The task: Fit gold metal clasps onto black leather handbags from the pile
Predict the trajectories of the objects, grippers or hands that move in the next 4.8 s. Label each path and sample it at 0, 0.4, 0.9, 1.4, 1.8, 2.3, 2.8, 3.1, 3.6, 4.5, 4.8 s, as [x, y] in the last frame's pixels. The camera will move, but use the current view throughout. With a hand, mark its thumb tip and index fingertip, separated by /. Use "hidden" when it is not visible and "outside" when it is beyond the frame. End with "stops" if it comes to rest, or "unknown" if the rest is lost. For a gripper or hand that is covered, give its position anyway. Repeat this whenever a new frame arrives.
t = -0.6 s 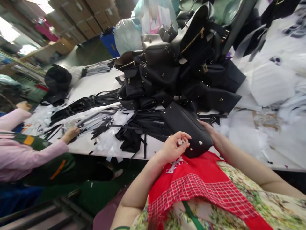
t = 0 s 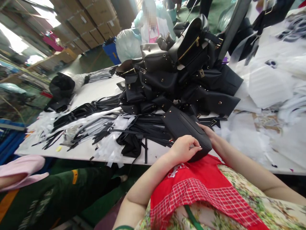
black leather handbag with gold hardware: [185, 129] [191, 133] [199, 128] [209, 121] [198, 129] [188, 143] [189, 146] [189, 144] [188, 145] [183, 136] [183, 135]
small pointed metal tool: [195, 147] [167, 137] hidden hidden hidden hidden hidden hidden hidden hidden hidden
left hand: [201, 149]/[199, 150] [174, 135]/[171, 136] [162, 135]/[163, 132] [162, 140]/[165, 138] [159, 137]/[160, 137] [158, 129]/[161, 131] [170, 137]/[168, 137] [166, 132]/[165, 130] [167, 146]/[162, 152] [177, 146]/[177, 144] [176, 143]/[177, 143]

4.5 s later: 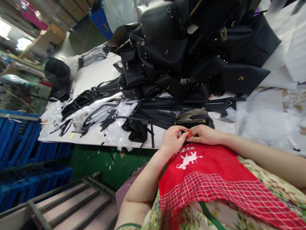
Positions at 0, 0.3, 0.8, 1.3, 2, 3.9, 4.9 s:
black leather handbag with gold hardware: [194, 122] [194, 121] [195, 121] [195, 121] [191, 125] outside hidden
left hand: [187, 133]/[186, 131] [186, 130]/[187, 131] [187, 131]/[187, 129] [184, 130]/[184, 133] [157, 132]/[158, 131] [161, 109]/[160, 112] [167, 129]/[171, 136]
right hand: [186, 140]/[187, 142] [187, 141]/[189, 144] [188, 138]/[196, 141] [191, 136]/[191, 138] [193, 117]/[197, 106] unknown

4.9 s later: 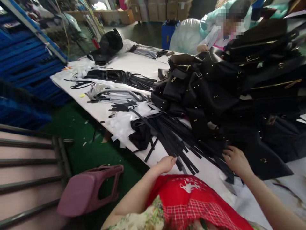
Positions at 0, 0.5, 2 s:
left hand: [177, 158]/[176, 166] [157, 169]/[159, 172] [105, 157]/[102, 165]
right hand: [226, 155]/[226, 153] [202, 178]/[202, 176] [143, 175]/[144, 174]

